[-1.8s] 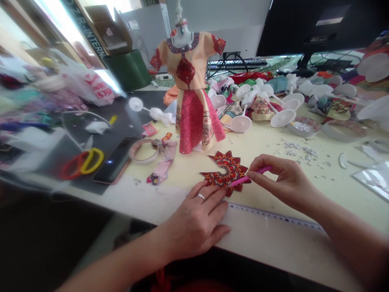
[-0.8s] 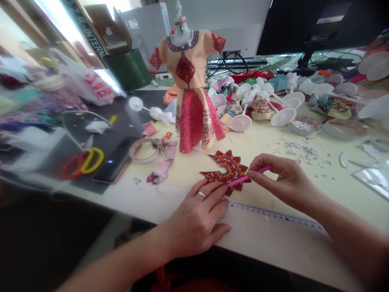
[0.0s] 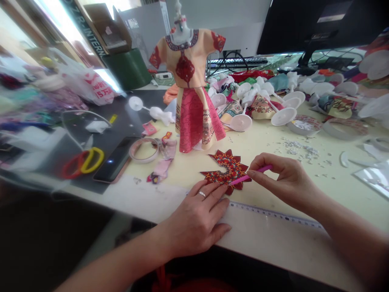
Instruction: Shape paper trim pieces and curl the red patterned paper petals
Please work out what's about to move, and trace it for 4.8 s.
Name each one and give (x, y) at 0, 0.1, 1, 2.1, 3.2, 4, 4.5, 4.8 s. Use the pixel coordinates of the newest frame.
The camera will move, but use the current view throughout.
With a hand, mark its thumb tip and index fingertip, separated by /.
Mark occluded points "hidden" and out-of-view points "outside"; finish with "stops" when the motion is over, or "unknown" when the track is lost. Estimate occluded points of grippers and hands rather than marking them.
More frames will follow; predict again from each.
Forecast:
right hand: (248, 171)/(250, 177) (248, 171)/(250, 177) (247, 171)/(250, 178) (245, 172)/(250, 179) (245, 173)/(249, 178) (253, 165)/(257, 171) stops

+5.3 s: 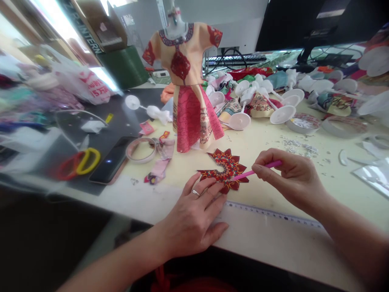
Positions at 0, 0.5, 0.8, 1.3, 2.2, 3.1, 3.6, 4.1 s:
pink rhinestone picker pen: (254, 171) (268, 160) (305, 133) (335, 116) (306, 134) (304, 141) (314, 138) (271, 159)
red patterned petal collar: (226, 170) (226, 167) (225, 166) (226, 166) (232, 154) (232, 157) (232, 159) (228, 163)
left hand: (225, 224)/(229, 197) (225, 223)/(228, 193) (216, 205)/(223, 185) (222, 185)/(226, 183) (228, 174)/(239, 172) (227, 175)/(237, 174) (225, 172)/(233, 171) (224, 176)/(224, 179)
right hand: (252, 166)/(256, 173) (267, 156)/(271, 161) (308, 126)/(312, 131) (342, 110)/(348, 113) (309, 127)/(310, 136) (304, 130)/(307, 144) (320, 126)/(316, 138) (280, 150)/(274, 158)

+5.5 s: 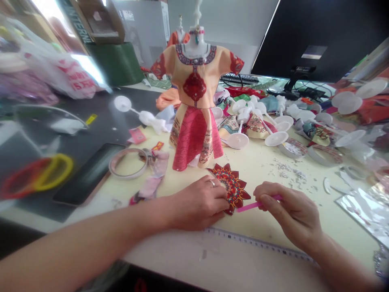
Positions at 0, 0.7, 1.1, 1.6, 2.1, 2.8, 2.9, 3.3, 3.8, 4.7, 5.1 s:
pink rhinestone picker pen: (257, 204) (256, 204) (282, 192) (317, 173) (310, 176) (317, 174) (311, 177) (274, 195) (264, 200) (260, 202) (259, 202)
left hand: (226, 210)/(228, 211) (232, 234)/(226, 216) (235, 231)/(226, 217) (228, 209)/(223, 204) (227, 203)/(226, 201) (229, 207)/(225, 206) (230, 210)/(224, 209) (230, 229)/(228, 215) (230, 224)/(228, 213) (230, 225)/(229, 211) (233, 230)/(233, 208)
right hand: (262, 196)/(260, 205) (261, 195)/(261, 206) (290, 183)/(286, 192) (321, 162)/(324, 175) (311, 166)/(317, 178) (320, 163)/(317, 174) (317, 166)/(310, 176) (279, 185)/(274, 195) (268, 194)/(267, 200) (264, 197)/(264, 204) (264, 198)/(263, 205)

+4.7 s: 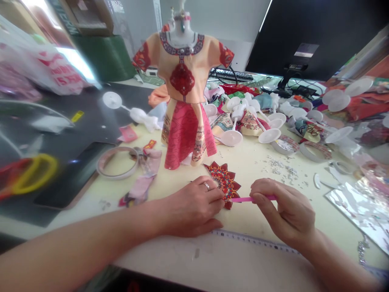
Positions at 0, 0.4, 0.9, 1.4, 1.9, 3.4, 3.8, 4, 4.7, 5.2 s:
pink rhinestone picker pen: (252, 199) (251, 199) (269, 190) (318, 164) (299, 168) (293, 177) (261, 202) (258, 204) (254, 204) (254, 204)
left hand: (223, 223)/(222, 209) (225, 228)/(226, 206) (227, 229)/(228, 205) (227, 230)/(230, 205) (225, 225)/(233, 204) (225, 220)/(221, 214) (224, 220)/(221, 212) (225, 221)/(223, 212) (224, 220)/(222, 212) (226, 231)/(228, 212)
right hand: (256, 194)/(256, 201) (256, 195)/(254, 202) (275, 185)/(272, 192) (331, 154)/(320, 161) (303, 158)/(302, 168) (300, 165)/(294, 174) (264, 194)/(262, 203) (262, 196)/(261, 205) (258, 198)/(258, 207) (257, 198)/(257, 207)

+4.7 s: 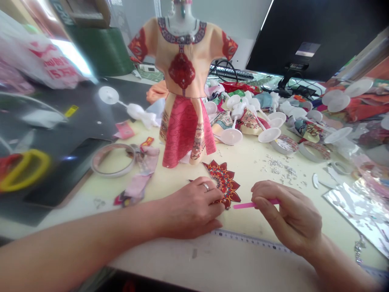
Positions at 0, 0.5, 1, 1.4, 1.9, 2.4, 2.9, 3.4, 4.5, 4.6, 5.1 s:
pink rhinestone picker pen: (254, 204) (254, 205) (268, 199) (274, 195) (272, 194) (270, 194) stops
left hand: (223, 219)/(220, 212) (224, 231)/(226, 211) (226, 230)/(224, 211) (225, 233)/(228, 212) (225, 232)/(226, 212) (224, 235)/(224, 216) (224, 235)/(224, 215) (224, 234)/(223, 216) (224, 223)/(211, 218) (223, 219)/(211, 216) (221, 209)/(213, 206)
right hand: (258, 198)/(258, 207) (257, 198)/(257, 207) (272, 192)/(270, 201) (278, 187)/(277, 197) (274, 186)/(273, 194) (273, 187)/(273, 196) (271, 187)/(271, 196) (269, 187)/(270, 196) stops

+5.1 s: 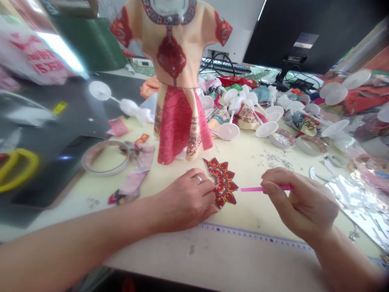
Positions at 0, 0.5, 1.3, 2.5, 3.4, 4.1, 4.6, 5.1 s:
pink rhinestone picker pen: (264, 188) (263, 188) (276, 180) (284, 169) (265, 181) (252, 187) stops
left hand: (218, 205)/(210, 202) (217, 202)/(211, 196) (216, 204)/(212, 197) (216, 205)/(215, 196) (218, 203)/(217, 197) (220, 219)/(220, 213) (219, 223)/(219, 214) (219, 224)/(219, 213)
right hand: (265, 184)/(268, 191) (264, 185)/(266, 192) (277, 176)/(278, 184) (286, 159)/(289, 170) (266, 172)/(268, 181) (254, 179)/(255, 187) (252, 181)/(254, 188) (252, 181)/(254, 188)

